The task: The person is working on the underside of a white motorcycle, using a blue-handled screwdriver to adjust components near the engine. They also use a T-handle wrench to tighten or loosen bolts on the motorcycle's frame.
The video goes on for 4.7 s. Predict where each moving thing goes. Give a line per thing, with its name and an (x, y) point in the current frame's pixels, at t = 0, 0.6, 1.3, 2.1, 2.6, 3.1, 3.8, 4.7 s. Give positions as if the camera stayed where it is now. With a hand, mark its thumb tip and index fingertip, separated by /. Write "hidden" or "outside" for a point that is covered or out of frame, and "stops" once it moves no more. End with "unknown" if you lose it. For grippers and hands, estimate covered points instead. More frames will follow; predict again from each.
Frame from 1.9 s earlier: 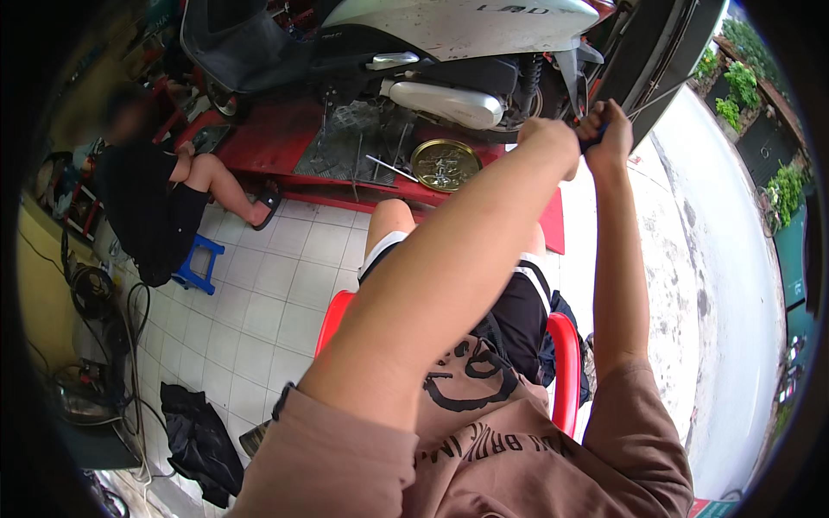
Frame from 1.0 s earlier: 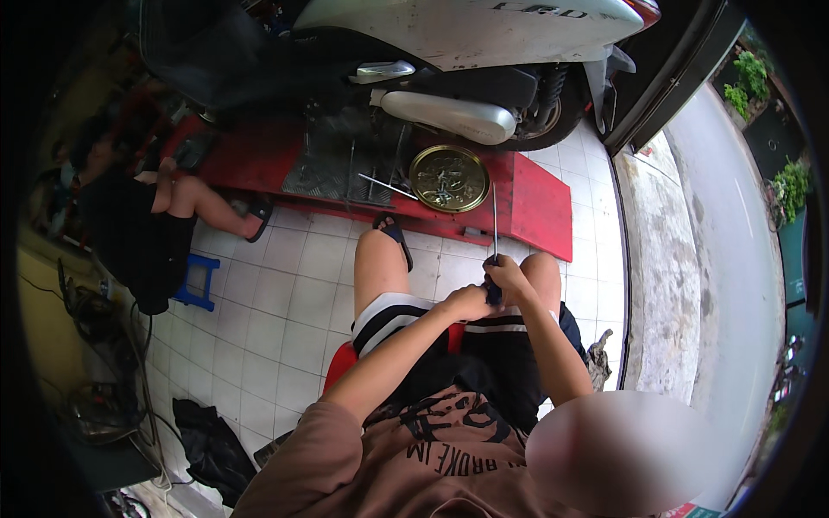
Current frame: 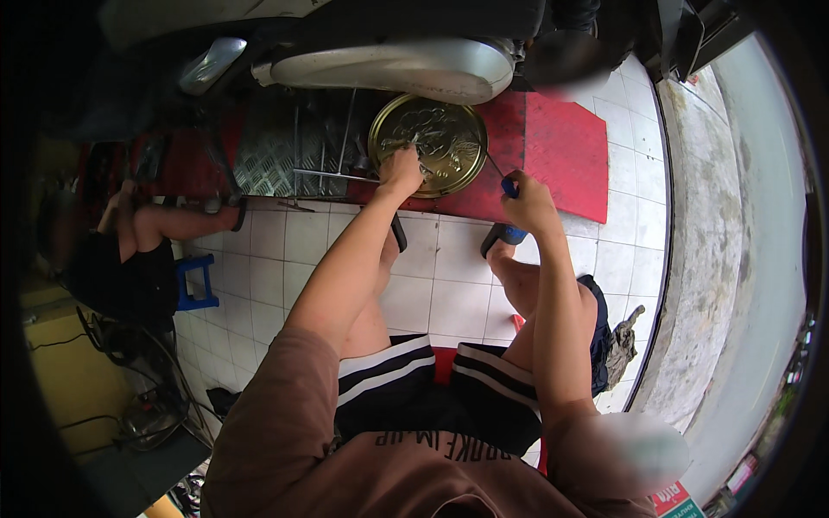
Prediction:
blue-handled screwdriver: (503, 177) (498, 183) (495, 179) (491, 183) (495, 185) (524, 151) (496, 168) (445, 163)
small metal screw: hidden hidden hidden hidden hidden (390, 159) (410, 163) (362, 122)
left hand: (417, 163)/(412, 160) (445, 223)/(446, 217) (439, 207)/(444, 202) (431, 216)/(438, 211) (419, 195)/(423, 189) (391, 163)/(384, 160) (407, 167)/(404, 159) (356, 123)/(361, 118)
right hand: (510, 195)/(511, 181) (491, 214)/(494, 181) (486, 220)/(488, 193) (477, 213)/(486, 190) (481, 214)/(485, 205) (535, 174)/(532, 164) (507, 175)/(508, 161) (478, 186)/(476, 175)

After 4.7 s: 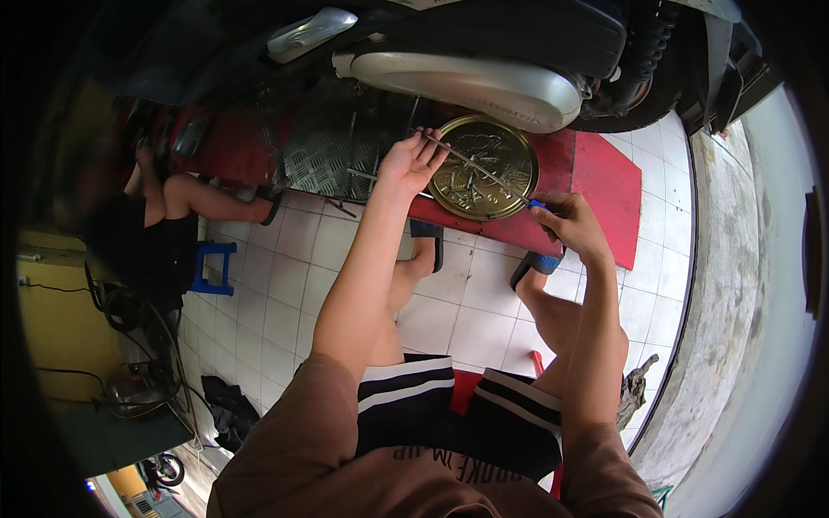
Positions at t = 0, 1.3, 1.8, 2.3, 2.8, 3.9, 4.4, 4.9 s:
blue-handled screwdriver: (503, 184) (502, 178) (500, 186) (521, 231) (576, 211) (580, 196) (581, 208) (596, 211)
small metal screw: (424, 133) (424, 127) (424, 124) (517, 130) (609, 103) (597, 90) (609, 87) hidden
left hand: (418, 133)/(423, 129) (417, 125)/(425, 123) (420, 126)/(424, 125) (513, 134)/(520, 135) (604, 157)/(599, 115) (603, 162)/(603, 110) (602, 154)/(596, 105) (552, 295)/(571, 322)
right hand: (532, 209)/(529, 200) (536, 207)/(540, 191) (525, 216)/(534, 210) (509, 285)/(526, 276) (548, 253)/(565, 250) (561, 233)/(580, 235) (569, 237)/(563, 235) (617, 228)/(576, 212)

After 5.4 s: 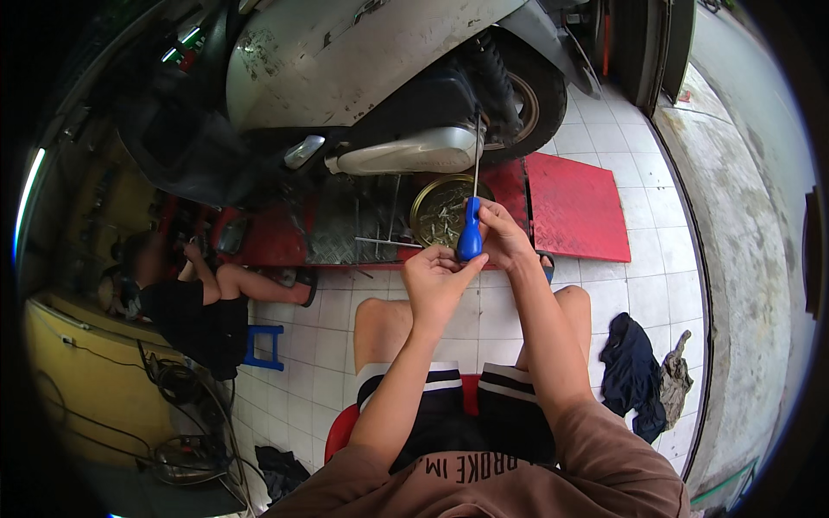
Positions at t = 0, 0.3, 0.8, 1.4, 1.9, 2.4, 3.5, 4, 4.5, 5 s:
left hand: (479, 256)/(466, 259) (468, 252)/(491, 266) (475, 249)/(464, 261) (470, 247)/(471, 256) (446, 241)/(483, 259) (477, 253)/(460, 257) (484, 260)/(476, 259) (478, 254)/(468, 265) (449, 248)/(472, 263) (497, 250)/(474, 263)

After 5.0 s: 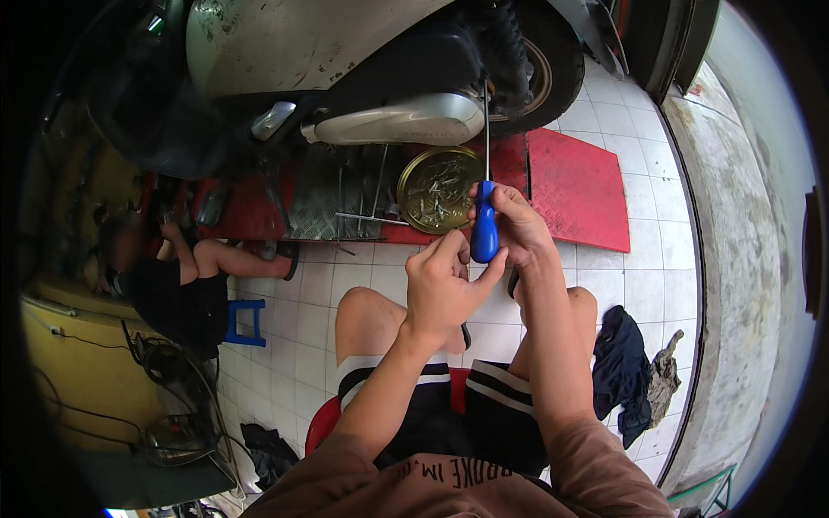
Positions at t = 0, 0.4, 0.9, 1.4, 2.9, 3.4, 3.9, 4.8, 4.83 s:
left hand: (498, 250)/(470, 264) (452, 242)/(485, 263) (479, 248)/(451, 259) (466, 236)/(514, 261) (503, 242)/(482, 262) (510, 239)/(497, 261) (490, 238)/(471, 243) (479, 231)/(516, 257) (482, 232)/(515, 256)
right hand: (497, 187)/(473, 194) (494, 182)/(462, 172) (481, 185)/(468, 201) (511, 178)/(476, 169) (484, 185)/(480, 206) (507, 172)/(477, 191) (492, 174)/(491, 204) stops

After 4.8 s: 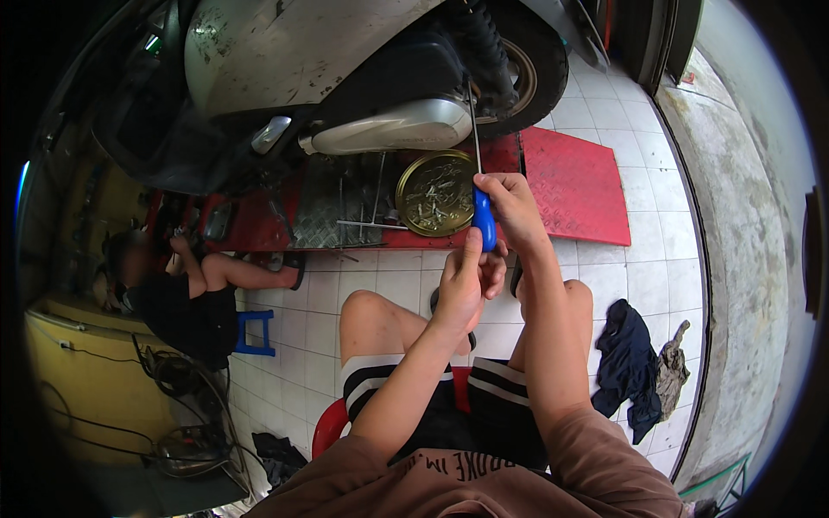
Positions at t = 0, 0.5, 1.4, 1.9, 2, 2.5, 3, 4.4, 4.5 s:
blue-handled screwdriver: (479, 172) (482, 175) (499, 169) (449, 263) (457, 247) (347, 284) (281, 448) (118, 68) outside
left hand: (470, 228)/(504, 251) (504, 238)/(491, 250) (533, 241)/(524, 263) (479, 311)/(484, 317) (479, 297)/(480, 305) (368, 303)/(374, 308) (304, 445)/(311, 444) (96, 99)/(91, 121) (131, 15)/(122, 30)
right hand: (477, 174)/(483, 202) (470, 176)/(484, 210) (503, 175)/(500, 205) (435, 295)/(449, 294) (448, 289)/(441, 274) (416, 191)/(417, 192) unknown

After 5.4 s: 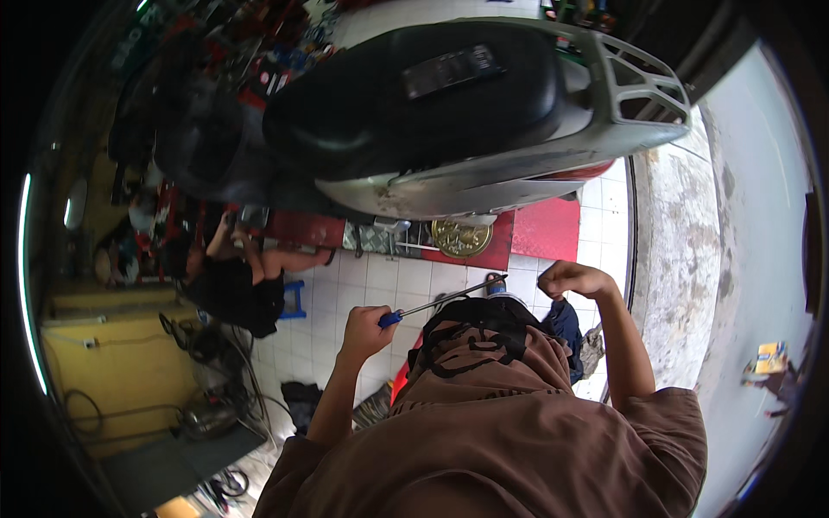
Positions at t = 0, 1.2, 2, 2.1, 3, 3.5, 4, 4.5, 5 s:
blue-handled screwdriver: (430, 304) (489, 276) (444, 302) (457, 305) (489, 246) (488, 242) (458, 239) (453, 239) (443, 256)
small metal screw: hidden hidden hidden hidden hidden (452, 229) (420, 226) (416, 222) (420, 219)
red plastic chair: (400, 379) (493, 374) (389, 369) (388, 367) (455, 325) stops
left hand: (397, 318)/(388, 321) (421, 392)/(416, 395) (397, 344)/(382, 329) (397, 341)/(379, 318) (459, 239)/(459, 234) (451, 232)/(451, 230) (414, 226)/(414, 224) (415, 223)/(416, 221) (421, 223)/(422, 223)
right hand: (550, 290)/(561, 297) (488, 283)/(492, 290) (455, 310)/(454, 304) (464, 317)/(462, 303) (492, 254)/(493, 252) (493, 253)/(493, 250) (467, 245)/(474, 249) (462, 246)/(472, 255) (447, 259)/(450, 272)

